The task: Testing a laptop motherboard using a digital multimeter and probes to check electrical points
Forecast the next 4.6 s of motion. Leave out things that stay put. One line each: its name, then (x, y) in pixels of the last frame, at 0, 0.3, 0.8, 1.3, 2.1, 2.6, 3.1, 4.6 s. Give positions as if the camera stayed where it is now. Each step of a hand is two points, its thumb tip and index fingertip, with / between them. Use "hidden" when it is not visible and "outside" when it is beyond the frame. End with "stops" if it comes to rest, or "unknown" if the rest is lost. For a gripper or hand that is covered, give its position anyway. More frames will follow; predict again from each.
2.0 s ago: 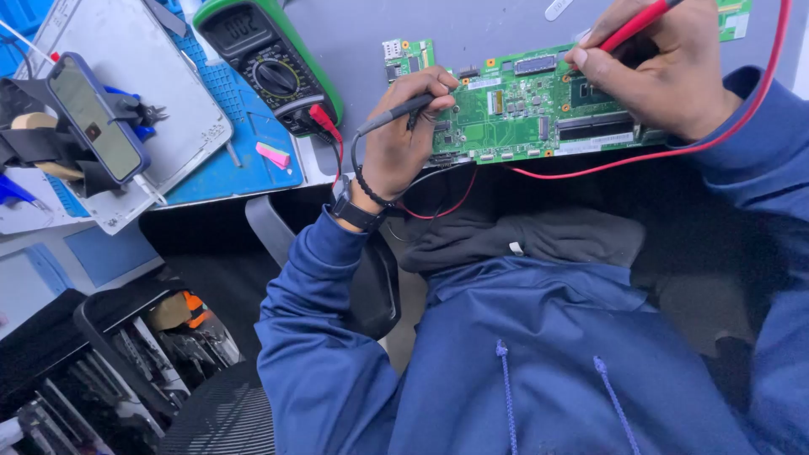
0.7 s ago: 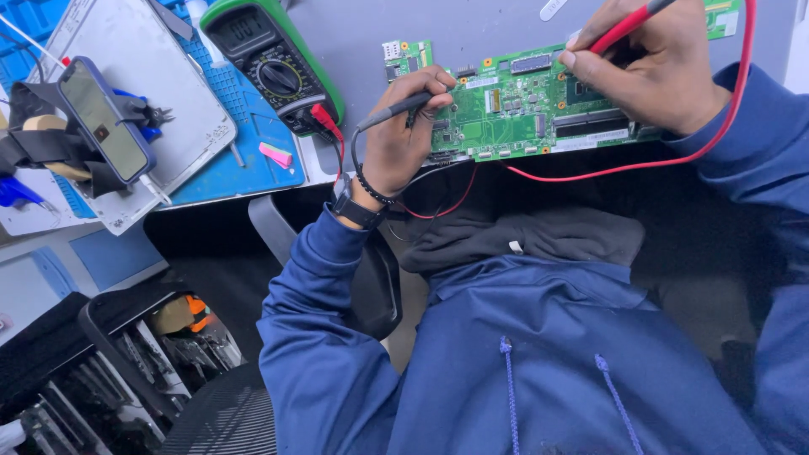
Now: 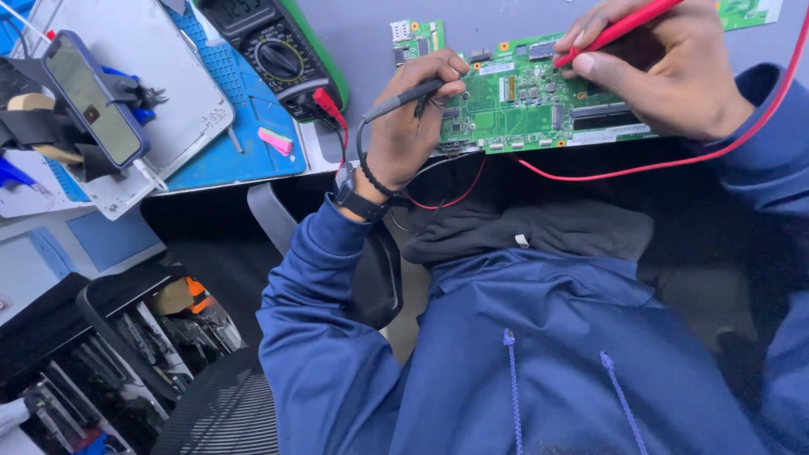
red multimeter probe: (624, 25) (629, 33) (625, 38) stops
right hand: (575, 60)/(578, 52) (576, 62)/(582, 66) (573, 66)/(581, 69) (561, 73)/(572, 73) (566, 68)/(578, 70) (567, 70)/(579, 70) stops

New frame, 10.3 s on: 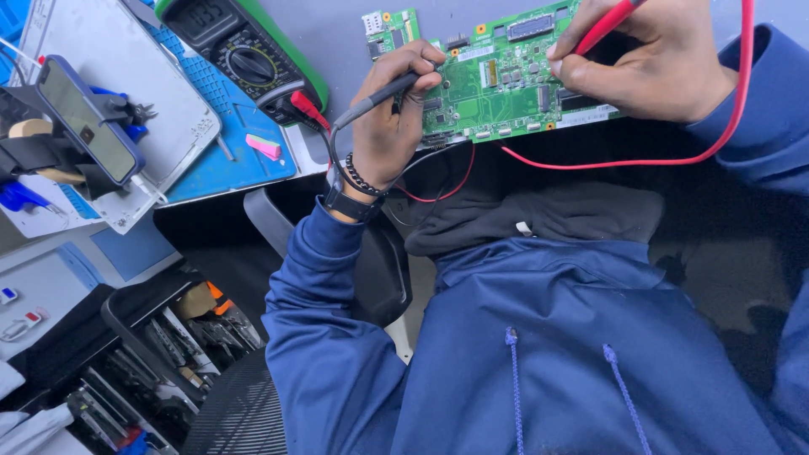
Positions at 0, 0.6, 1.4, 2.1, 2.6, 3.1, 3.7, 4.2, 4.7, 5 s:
red multimeter probe: (604, 24) (604, 25) (604, 22) (602, 25) (600, 26) (600, 27) (645, 25) (690, 23) (696, 29) (696, 31)

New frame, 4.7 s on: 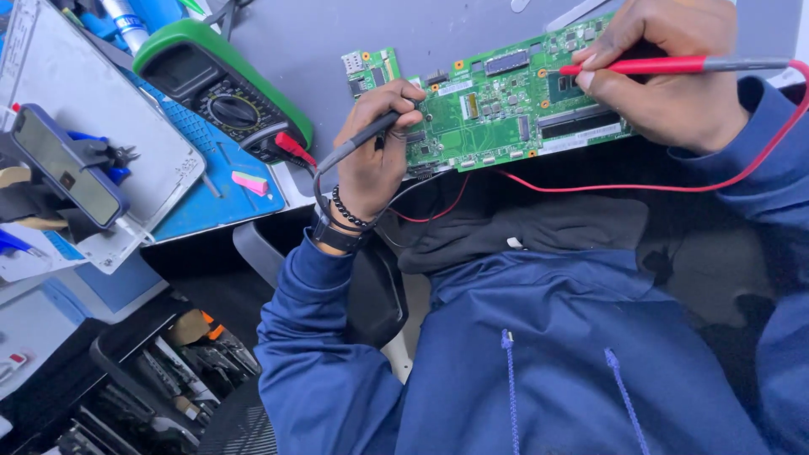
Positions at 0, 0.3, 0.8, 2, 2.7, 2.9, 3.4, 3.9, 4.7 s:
red multimeter probe: (660, 66) (660, 68) (627, 39) (661, 64) (663, 63) (661, 66) (661, 66) (657, 82) (656, 88)
right hand: (575, 65)/(600, 67) (577, 67)/(606, 70) (617, 45)/(626, 36) (569, 64)/(606, 65) (572, 66)/(613, 67) (572, 67)/(613, 68) (574, 67)/(612, 69) (564, 100)/(595, 100) (563, 97)/(619, 106)

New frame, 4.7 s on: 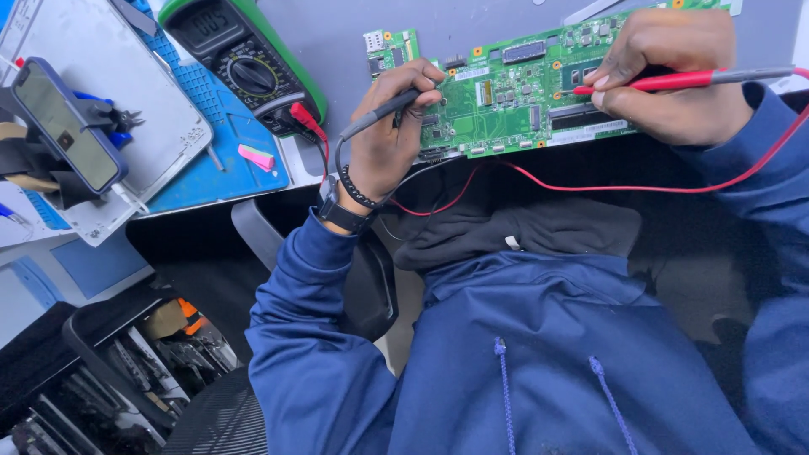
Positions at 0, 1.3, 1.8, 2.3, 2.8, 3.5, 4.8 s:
red multimeter probe: (671, 81) (671, 83) (671, 83) (671, 84) (670, 84) (751, 49) (737, 59)
right hand: (580, 87)/(634, 97) (581, 89)/(620, 97) (582, 90)/(632, 96) (581, 91)/(637, 95) (583, 93)/(627, 94) (671, 40)/(691, 46) (669, 47)/(671, 57)

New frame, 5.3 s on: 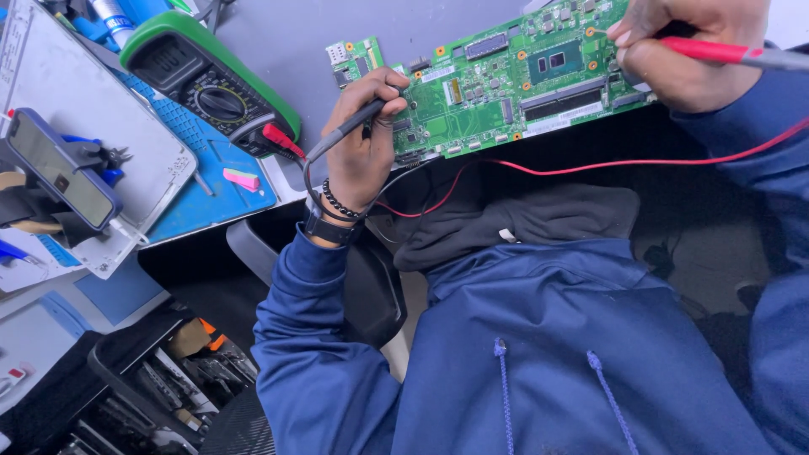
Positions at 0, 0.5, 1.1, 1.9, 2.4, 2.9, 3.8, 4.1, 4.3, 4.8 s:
red multimeter probe: (708, 51) (700, 60) (710, 15) (724, 73) (726, 73) (720, 76) (742, 31) (729, 21) (717, 10) (717, 6)
right hand: (633, 24)/(645, 29) (627, 32)/(642, 36) (642, 34)/outside (630, 73)/(673, 70) (628, 65)/(664, 61) (634, 66)/(662, 68) (675, 41)/(691, 27) (655, 12)/(682, 15) (646, 20)/outside (647, 31)/(699, 2)

